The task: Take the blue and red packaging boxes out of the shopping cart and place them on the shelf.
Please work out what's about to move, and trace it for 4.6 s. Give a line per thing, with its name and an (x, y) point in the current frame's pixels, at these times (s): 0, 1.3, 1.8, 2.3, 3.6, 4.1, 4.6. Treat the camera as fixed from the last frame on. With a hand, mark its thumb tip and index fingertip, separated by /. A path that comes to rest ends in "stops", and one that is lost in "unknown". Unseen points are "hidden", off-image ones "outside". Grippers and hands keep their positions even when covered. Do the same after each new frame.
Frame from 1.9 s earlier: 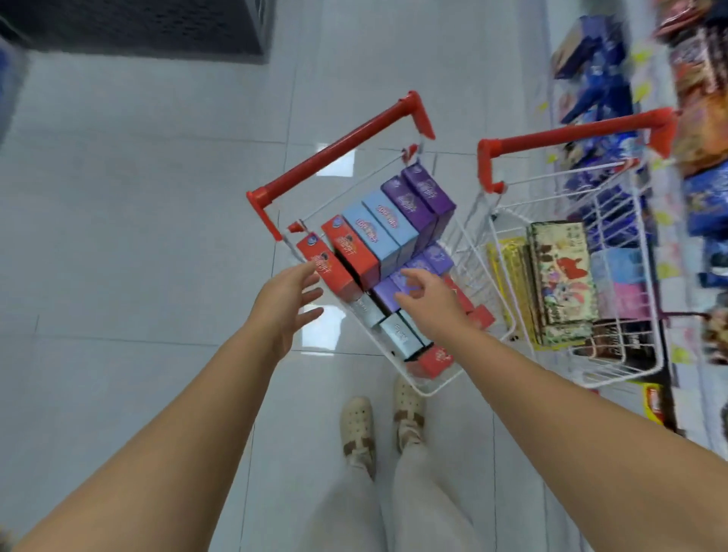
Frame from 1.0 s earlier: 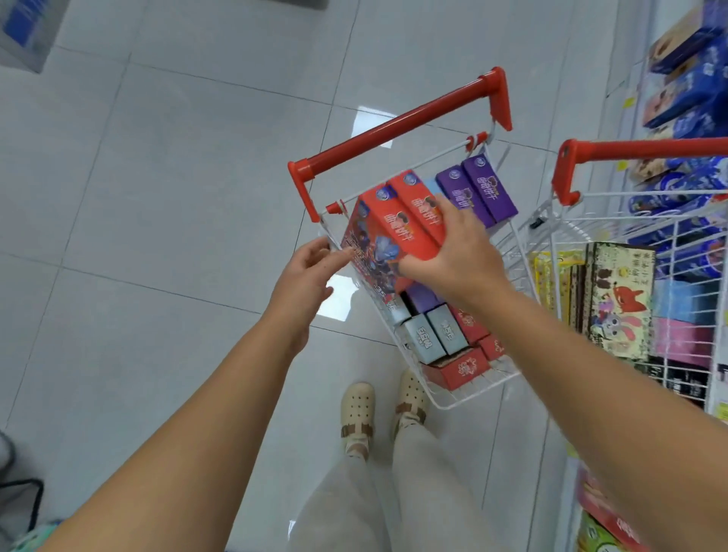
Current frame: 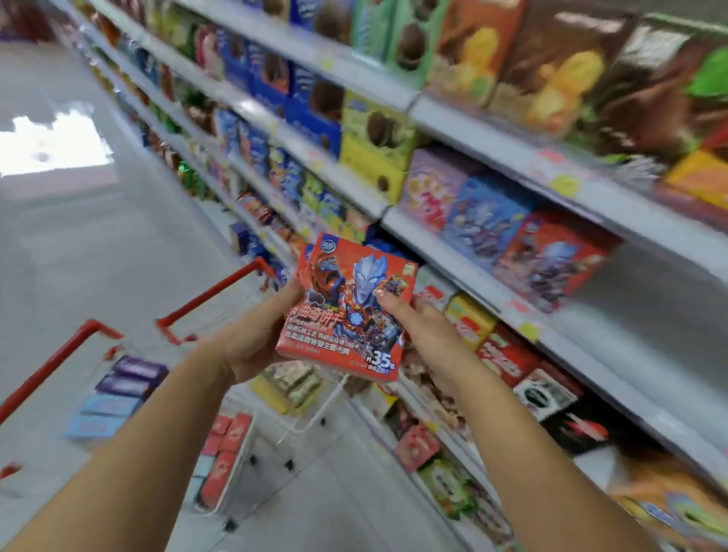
red Ultraman cookie box: (358, 304) (686, 287) (643, 250) (635, 250) stops
red Ultraman cookie box: (298, 313) (605, 340) (607, 341) (609, 343) (642, 246) (640, 234) (637, 244)
left hand: (310, 284)/(341, 309) (588, 329)/(579, 330) unknown
right hand: (376, 297)/(372, 301) (683, 285)/(703, 286) (621, 266)/(630, 246) unknown

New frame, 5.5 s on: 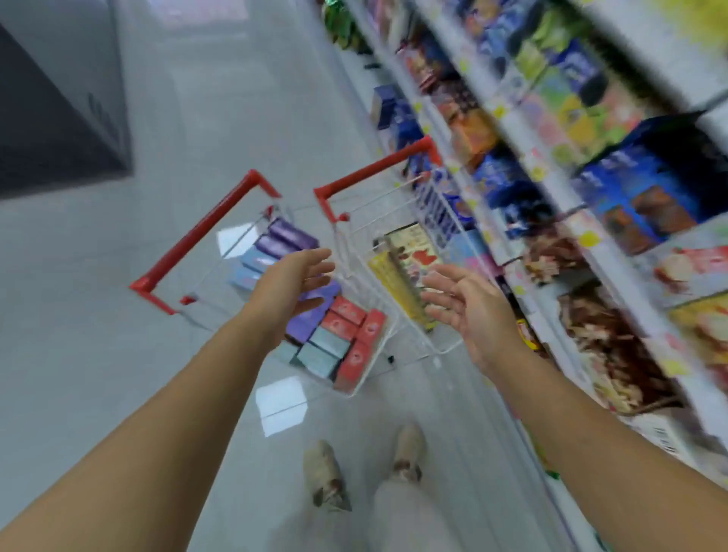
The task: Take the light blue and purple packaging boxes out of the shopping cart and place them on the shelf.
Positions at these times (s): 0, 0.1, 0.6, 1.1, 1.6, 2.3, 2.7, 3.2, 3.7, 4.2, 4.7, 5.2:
light blue pony biscuit box: (245, 277) (245, 277) (245, 277) (238, 284) (264, 288) (440, 293) outside outside outside outside stops
light blue pony biscuit box: (260, 262) (260, 262) (260, 262) (251, 270) (274, 258) (379, 266) outside outside outside outside outside outside
left hand: (313, 258)/(326, 257) (279, 275)/(288, 275) (225, 305)/(233, 304) (224, 301)/(225, 291) (250, 295)/(234, 291) (398, 297)/(398, 296) outside outside outside outside outside outside
right hand: (444, 289)/(426, 274) (393, 295)/(380, 285) (284, 303)/(295, 283) (256, 306)/(279, 272) (295, 274)/(302, 256) (451, 259)/(438, 259) outside outside outside outside outside outside

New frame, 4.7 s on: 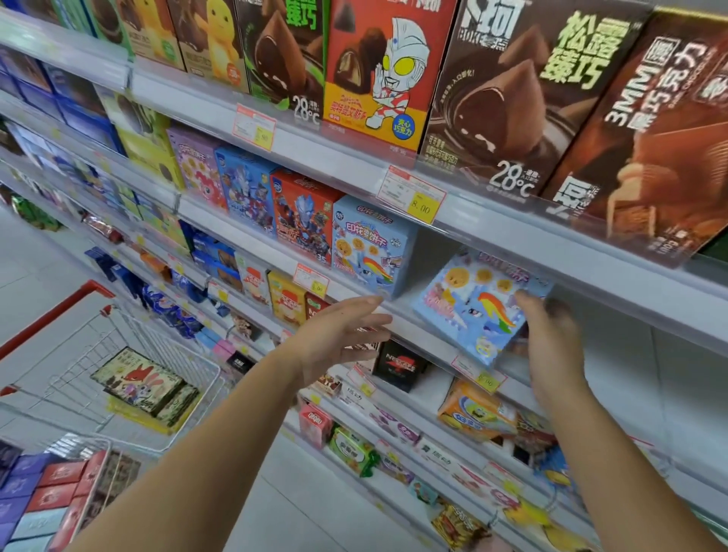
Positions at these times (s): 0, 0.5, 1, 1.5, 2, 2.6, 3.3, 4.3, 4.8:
light blue pony biscuit box: (480, 302) (436, 263) (416, 246) hidden hidden hidden hidden hidden hidden
purple Ultraman cookie box: outside outside outside outside outside outside outside (344, 352) (483, 303)
purple Ultraman cookie box: outside outside outside outside outside outside outside (256, 343) (335, 338)
left hand: (378, 299)/(385, 297) (338, 295)/(347, 293) (293, 299)/(303, 296) (179, 320)/(201, 316) outside outside outside (251, 338)/(269, 344) (319, 326)/(335, 328)
right hand: (516, 294)/(517, 296) (446, 270)/(447, 259) (420, 261)/(408, 238) (300, 311)/(279, 299) outside outside outside (367, 317)/(368, 329) (515, 287)/(530, 285)

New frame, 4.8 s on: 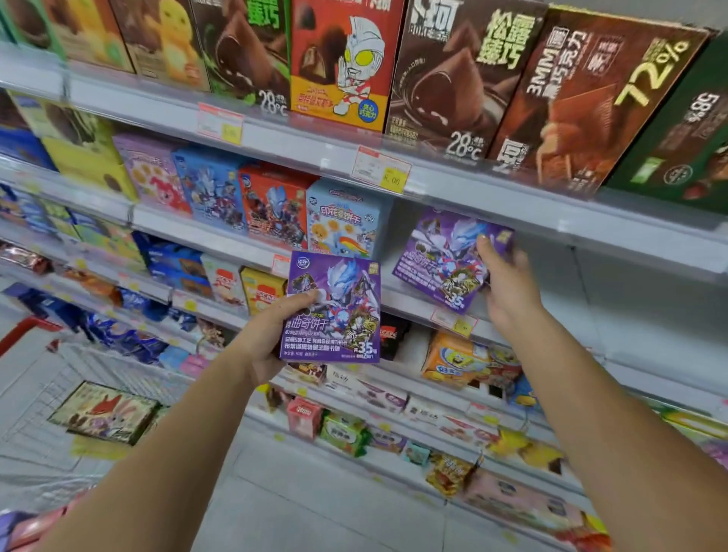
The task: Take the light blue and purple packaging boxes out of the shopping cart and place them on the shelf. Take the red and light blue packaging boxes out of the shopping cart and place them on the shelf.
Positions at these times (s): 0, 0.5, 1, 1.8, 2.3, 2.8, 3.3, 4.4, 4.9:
purple Ultraman cookie box: (452, 259) (417, 247) stops
purple Ultraman cookie box: (332, 308) (331, 309) (407, 319) (491, 262) (473, 254) (453, 220) (443, 213) hidden hidden
left hand: (320, 297)/(332, 299) (322, 298)/(332, 301) (393, 305)/(403, 310) (405, 262)/(416, 275) (394, 260)/(405, 271) (373, 261)/(385, 273) (394, 258)/(404, 270) outside/(13, 399) outside
right hand: (476, 240)/(486, 239) (432, 243)/(442, 233) (460, 291)/(453, 300) (511, 262)/(525, 241) (481, 267)/(472, 248) (460, 221)/(439, 224) (512, 235)/(483, 234) (117, 355)/(99, 362) outside

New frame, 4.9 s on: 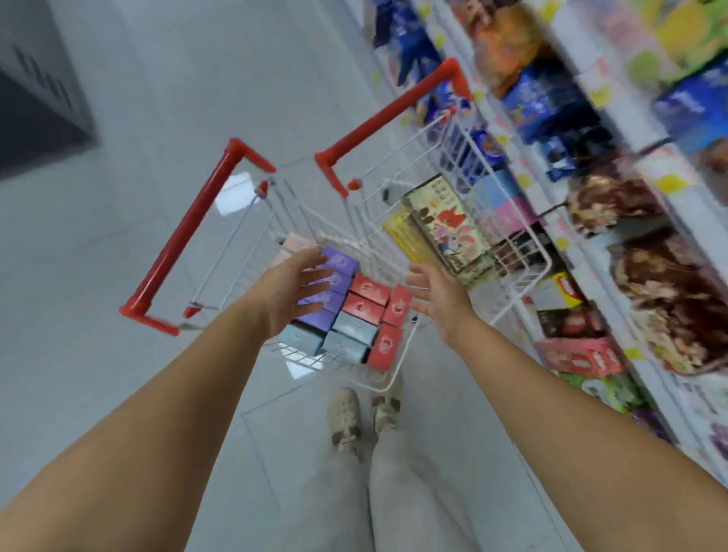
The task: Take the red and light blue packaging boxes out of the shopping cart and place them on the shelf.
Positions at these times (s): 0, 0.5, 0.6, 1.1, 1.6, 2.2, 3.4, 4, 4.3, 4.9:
red and cream Tala's cartoon box: (384, 347) (384, 347) (384, 347) (384, 347) (384, 347) (374, 348) outside hidden hidden hidden
red and cream Tala's cartoon box: (363, 308) (363, 308) (358, 311) (358, 299) (306, 287) (287, 312) (639, 375) outside outside outside
red and cream Tala's cartoon box: (371, 289) (371, 289) (365, 290) (367, 268) hidden hidden (561, 335) outside outside outside
left hand: (317, 254)/(330, 262) (311, 279)/(318, 285) (313, 281)/(320, 288) (330, 294)/(318, 281) (298, 285)/(309, 283) (279, 309)/(289, 307) outside unknown
right hand: (414, 268)/(403, 272) (361, 317)/(365, 273) (362, 320)/(365, 271) (357, 303)/(351, 246) (364, 266)/(366, 271) (361, 364)/(375, 324) outside unknown

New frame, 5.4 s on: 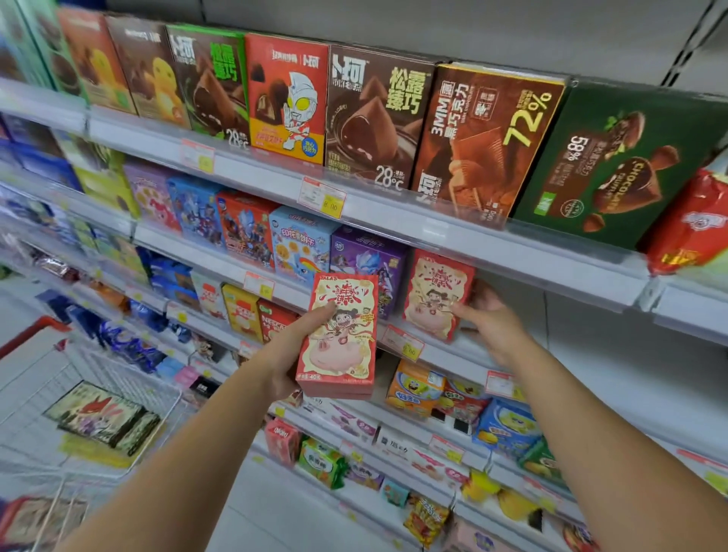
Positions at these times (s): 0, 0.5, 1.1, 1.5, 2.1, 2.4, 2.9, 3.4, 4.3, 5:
red and cream Tala's cartoon box: (340, 330) (363, 345) (443, 365) (500, 311) (462, 294) (456, 291) hidden hidden hidden hidden
red and cream Tala's cartoon box: (336, 390) (357, 382) (380, 373) (380, 361) (374, 348) (379, 355) (433, 363) (525, 317) (467, 281) (463, 280)
left hand: (337, 312)/(351, 329) (362, 328)/(375, 343) (386, 358)/(389, 363) (377, 345)/(383, 352) (367, 331)/(379, 339) (375, 341)/(383, 347) (430, 346)/(433, 350) (447, 328)/(446, 329) (440, 322)/(447, 314) (433, 323)/(434, 315)
right hand: (449, 310)/(458, 285) (419, 325)/(416, 325) (450, 368)/(449, 365) (505, 308)/(528, 302) (460, 317)/(465, 281) (453, 316)/(452, 280) (451, 357)/(448, 356) (540, 311)/(549, 311) (465, 299)/(465, 263) (452, 288)/(452, 269)

